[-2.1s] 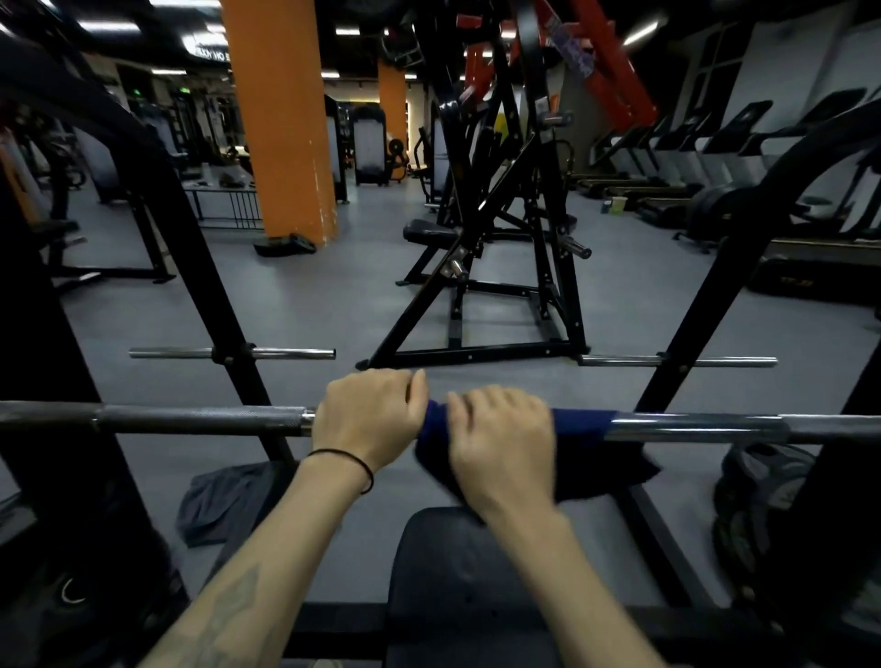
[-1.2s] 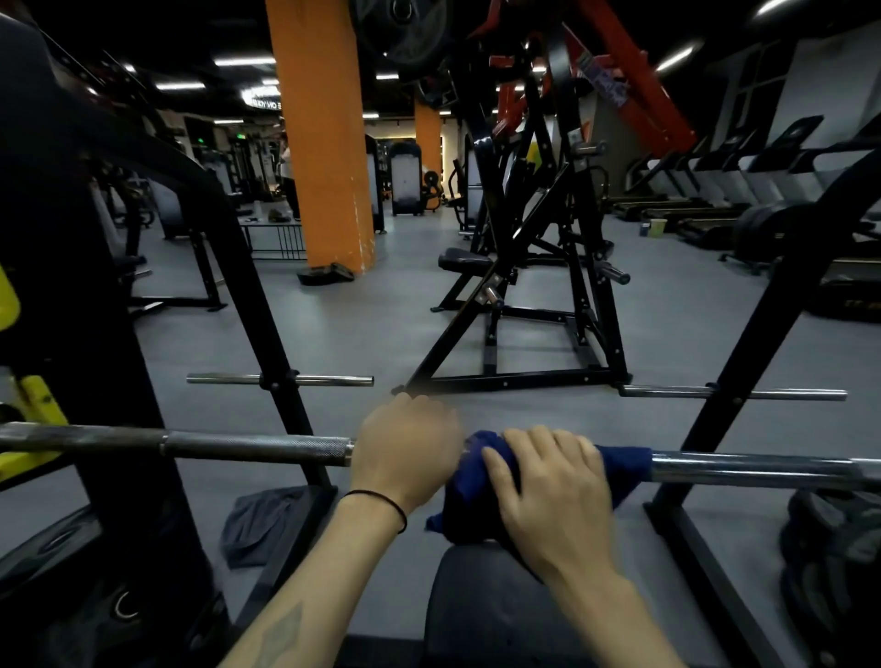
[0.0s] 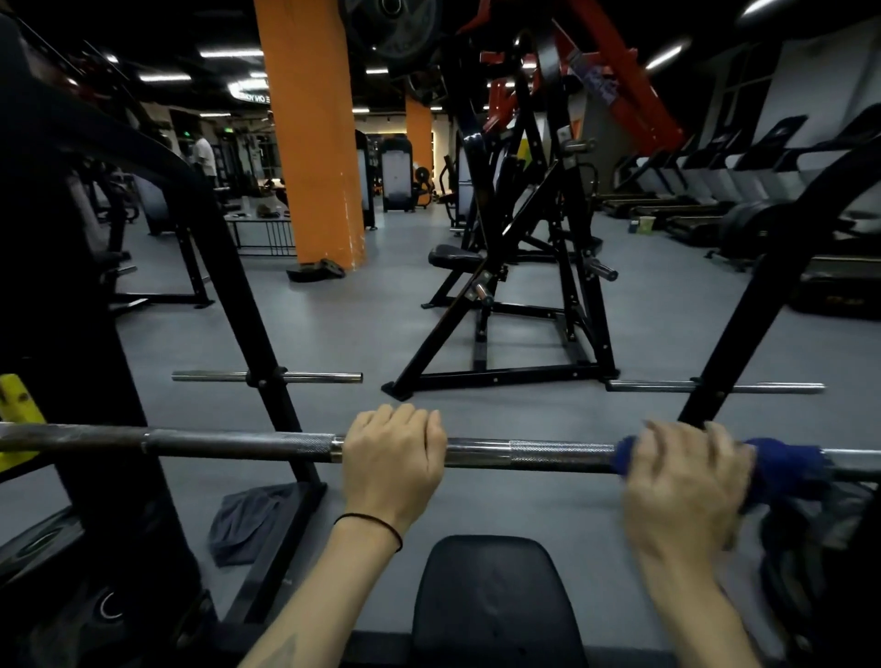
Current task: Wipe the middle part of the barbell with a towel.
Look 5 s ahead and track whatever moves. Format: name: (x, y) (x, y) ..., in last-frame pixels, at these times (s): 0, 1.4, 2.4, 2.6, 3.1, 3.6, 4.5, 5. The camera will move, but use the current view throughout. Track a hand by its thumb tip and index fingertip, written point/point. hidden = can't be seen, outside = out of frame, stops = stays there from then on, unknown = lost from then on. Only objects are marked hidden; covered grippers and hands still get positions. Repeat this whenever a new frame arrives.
dark blue towel: (743, 471) (705, 477) (576, 478) (558, 483) (605, 478) (738, 472) (671, 476) (703, 482)
left hand: (428, 409)/(420, 445) (494, 401)/(465, 441) (477, 408)/(469, 432) (476, 412)/(463, 432) (478, 409)/(467, 437) (474, 410)/(466, 440) (479, 413)/(468, 440) (496, 413)/(464, 454)
right hand: (656, 438)/(657, 437) (753, 443)/(746, 454) (509, 450)/(522, 422) (566, 452)/(578, 428) (554, 444)/(560, 418) (732, 455)/(728, 430) (597, 447)/(599, 418) (720, 453)/(720, 428)

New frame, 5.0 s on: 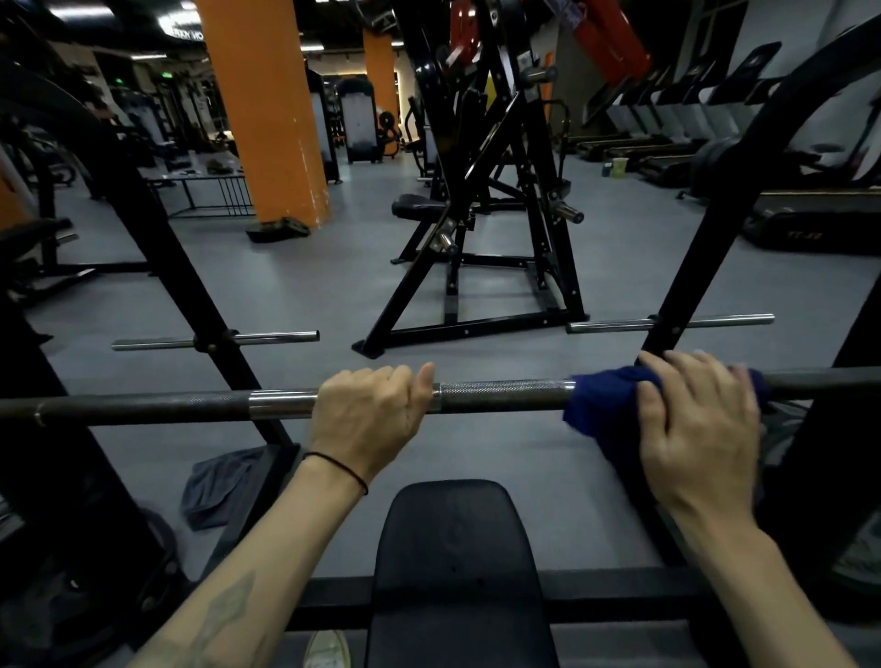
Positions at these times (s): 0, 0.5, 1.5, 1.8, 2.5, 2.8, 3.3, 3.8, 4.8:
dark blue towel: (636, 410) (447, 421) (631, 405) (490, 409) (500, 418) (546, 420) (529, 406) (744, 416) (527, 410)
left hand: (422, 355)/(393, 400) (428, 342)/(401, 362) (403, 360)/(397, 390) (403, 362)/(397, 390) (404, 365)/(396, 388) (409, 369)/(398, 386) (477, 358)/(454, 384) (502, 357)/(448, 401) (474, 355)/(452, 395)
right hand: (651, 380)/(656, 356) (467, 387)/(472, 362) (660, 382)/(664, 354) (451, 402)/(458, 356) (451, 400)/(467, 358) (583, 383)/(592, 352) (483, 399)/(497, 357) (674, 373)/(665, 360) (538, 402)/(544, 361)

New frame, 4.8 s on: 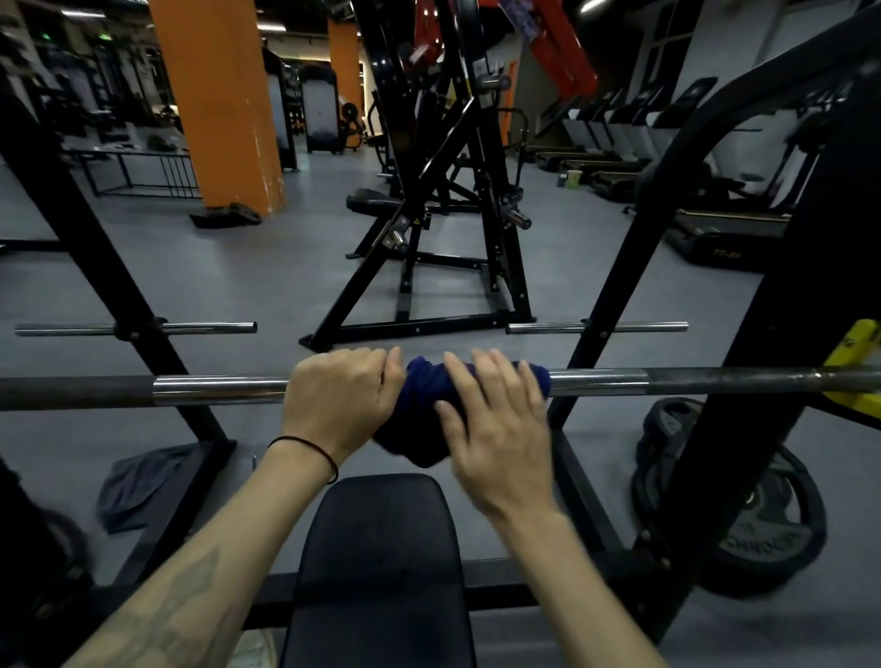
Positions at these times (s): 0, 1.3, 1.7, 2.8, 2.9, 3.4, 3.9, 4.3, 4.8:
dark blue towel: (440, 402) (522, 402) (602, 432) (552, 402) (465, 415) (670, 394) (625, 409) (592, 402) (703, 395)
left hand: (391, 348)/(370, 386) (402, 349)/(373, 390) (403, 351)/(372, 392) (427, 389)/(428, 383) (446, 375)/(432, 380) (502, 347)/(469, 357) (488, 351)/(452, 364) (475, 346)/(447, 367) (474, 346)/(449, 373)
right hand: (450, 394)/(461, 356) (444, 364)/(456, 360) (628, 354)/(636, 378) (473, 353)/(477, 361) (468, 359)/(481, 371) (609, 355)/(599, 372) (656, 362)/(655, 374) (512, 371)/(510, 359) (696, 365)/(679, 372)

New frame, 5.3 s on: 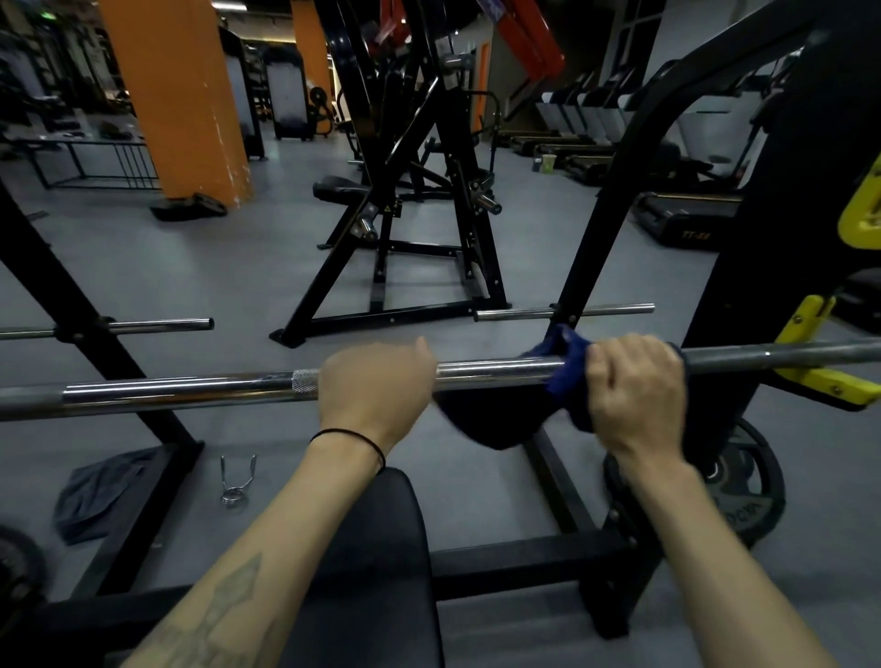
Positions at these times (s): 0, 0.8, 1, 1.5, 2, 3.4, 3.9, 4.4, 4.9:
dark blue towel: (557, 388) (601, 405) (627, 389) (693, 381) (566, 398) (579, 406) (701, 411) (654, 386) (609, 403)
left hand: (413, 336)/(392, 385) (407, 335)/(390, 391) (420, 338)/(407, 377) (499, 391)/(498, 379) (510, 392)/(499, 391) (508, 331)/(482, 377) stops
right hand: (602, 341)/(603, 365) (654, 338)/(640, 364) (549, 351)/(540, 364) (700, 339)/(692, 356) (592, 354)/(594, 364) (552, 360)/(544, 357) (615, 347)/(598, 353) (584, 350)/(574, 356) (618, 341)/(602, 352)

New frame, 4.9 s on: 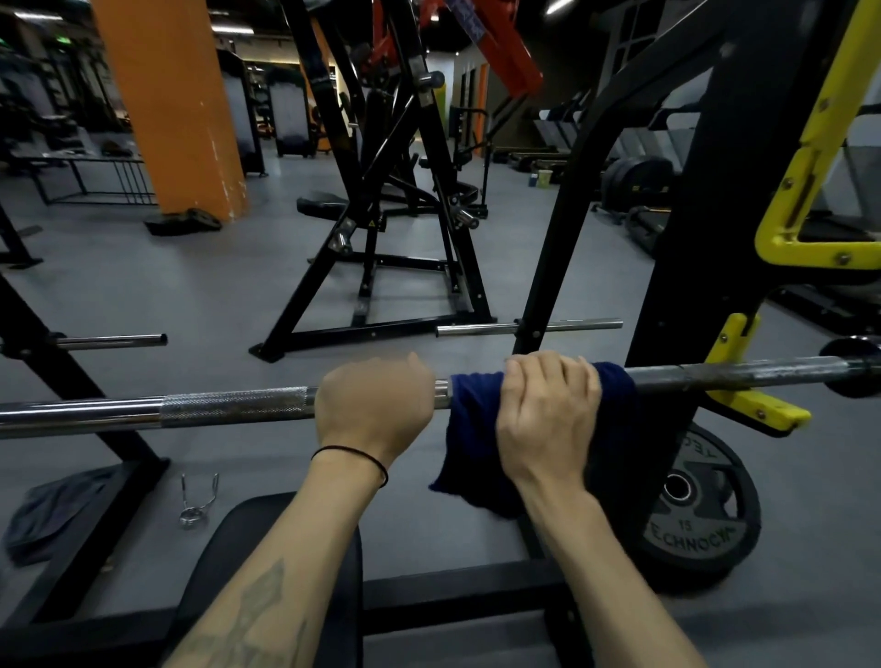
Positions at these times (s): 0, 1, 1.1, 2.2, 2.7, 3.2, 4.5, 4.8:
dark blue towel: (516, 427) (572, 403) (516, 416) (554, 427) (572, 418) (582, 408) (587, 367) (598, 392)
left hand: (404, 353)/(384, 403) (416, 346)/(395, 394) (431, 356)/(407, 395) (475, 337)/(453, 378) (467, 354)/(446, 394) (473, 366)/(443, 404) (473, 366)/(476, 392) (461, 370)/(466, 392)
right hand: (522, 362)/(515, 372) (501, 363)/(490, 355) (497, 374)/(491, 353) (590, 353)/(585, 376) (610, 354)/(598, 363) (620, 353)/(600, 362) (515, 351)/(502, 364) (618, 343)/(603, 362)

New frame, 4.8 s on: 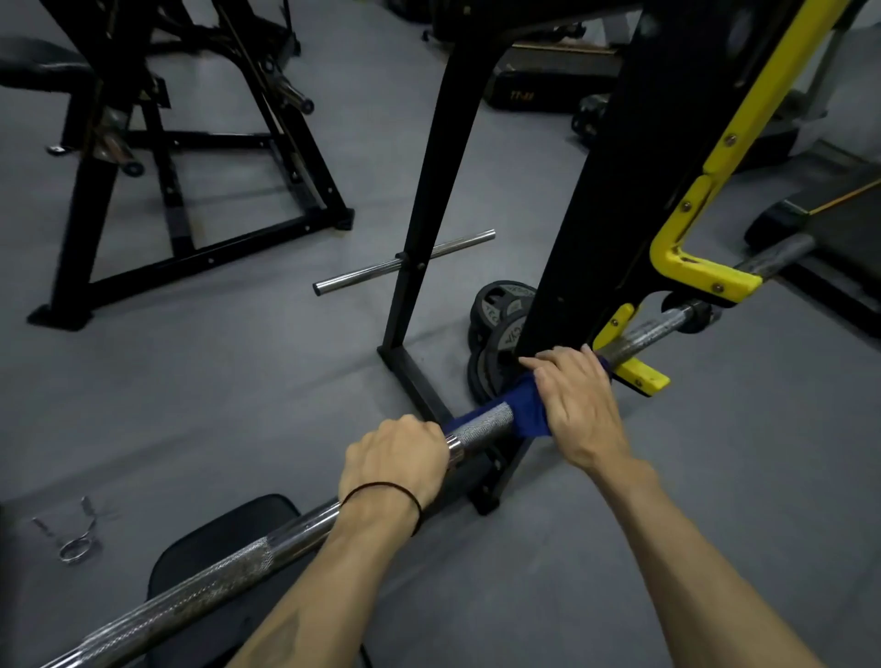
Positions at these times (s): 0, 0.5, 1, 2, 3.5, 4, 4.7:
dark blue towel: (531, 406) (522, 411) (518, 413) (507, 412) (488, 444) (510, 438) (548, 427)
steel barbell: (179, 602) (193, 594) (186, 594) (185, 599) (211, 607) (209, 615) (200, 625)
left hand: (411, 431)/(415, 438) (432, 411)/(414, 444) (440, 407)/(415, 446) (433, 427)/(422, 472) (422, 419)/(410, 468) (422, 421)/(406, 464) (467, 472)/(449, 427)
right hand: (547, 366)/(526, 366) (531, 380)/(515, 368) (531, 376)/(516, 371) (469, 445)/(463, 398) (479, 450)/(457, 410) (472, 434)/(454, 424) (524, 419)/(502, 384)

